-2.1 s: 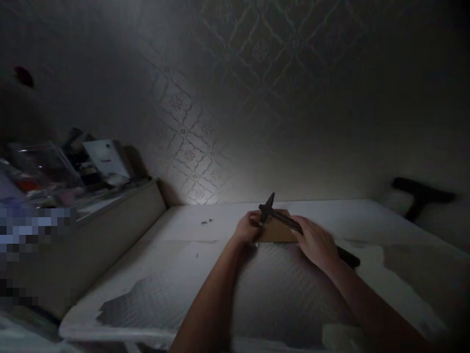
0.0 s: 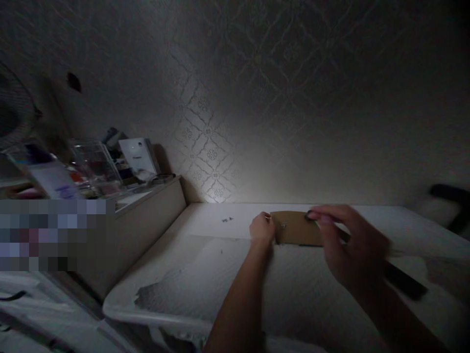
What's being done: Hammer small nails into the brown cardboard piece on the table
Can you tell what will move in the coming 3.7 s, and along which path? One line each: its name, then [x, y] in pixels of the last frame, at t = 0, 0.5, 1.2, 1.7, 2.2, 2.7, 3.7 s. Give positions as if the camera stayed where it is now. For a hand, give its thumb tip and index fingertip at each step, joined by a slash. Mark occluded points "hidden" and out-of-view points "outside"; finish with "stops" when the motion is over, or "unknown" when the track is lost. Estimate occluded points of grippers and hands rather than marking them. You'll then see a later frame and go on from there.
small metal nail: [226, 220] [226, 220] hidden hidden [286, 220] [290, 222] hidden
left hand: [270, 220]/[270, 218] [263, 218]/[263, 216] [230, 220]/[231, 218] [231, 212]/[230, 213] [285, 220]/[284, 222] [287, 221]/[288, 221] [282, 226]/[284, 226]
right hand: [311, 220]/[300, 213] [294, 234]/[290, 227] [293, 233]/[289, 227] [293, 233]/[289, 227] [294, 226]/[289, 223] [295, 224]/[291, 226] [292, 236]/[290, 227]

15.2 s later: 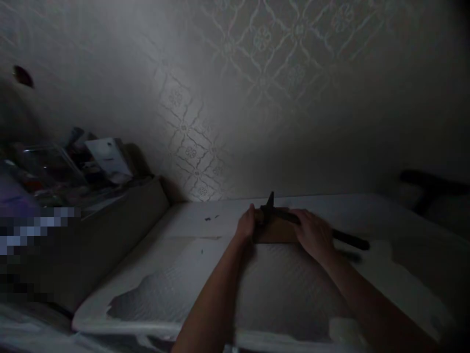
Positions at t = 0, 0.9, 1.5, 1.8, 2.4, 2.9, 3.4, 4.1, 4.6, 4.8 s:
black hammer: [304, 223] [325, 228] [329, 232] [330, 232] [337, 231] stops
small metal nail: [217, 217] [217, 217] hidden hidden hidden [267, 219] [273, 224] [272, 227] stops
right hand: [296, 223]/[289, 215] [311, 222]/[310, 218] [315, 225]/[316, 224] [316, 225]/[317, 224] [324, 225]/[325, 224] [283, 221]/[280, 219] [278, 225]/[277, 227] [294, 220]/[295, 223] [286, 223]/[285, 225] [277, 229]/[273, 231]

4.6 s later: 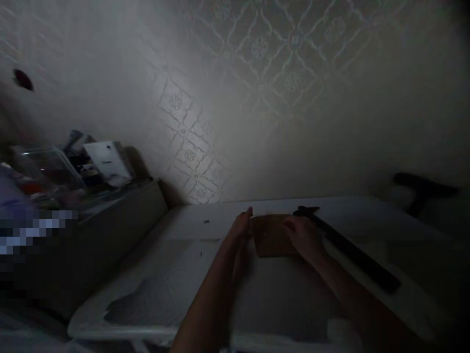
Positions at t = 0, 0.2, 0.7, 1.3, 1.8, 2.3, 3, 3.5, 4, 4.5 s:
black hammer: [335, 235] [335, 235] [335, 235] [335, 235] [335, 235] [333, 234] [307, 226] [301, 225] stops
brown cardboard piece: [273, 235] [272, 236] [273, 235] [272, 236] [275, 236] [281, 236] [274, 225] stops
left hand: [252, 208]/[254, 217] [252, 208]/[254, 217] [253, 209]/[256, 218] [253, 209]/[256, 217] [252, 209]/[256, 215] [268, 251]/[258, 224] [260, 242]/[254, 230] unknown
right hand: [285, 225]/[283, 227] [275, 231]/[271, 233] [274, 233]/[269, 236] [274, 235]/[266, 230] [288, 222]/[284, 214] [322, 227]/[321, 219] [296, 223]/[288, 212] [293, 224]/[283, 214] stops

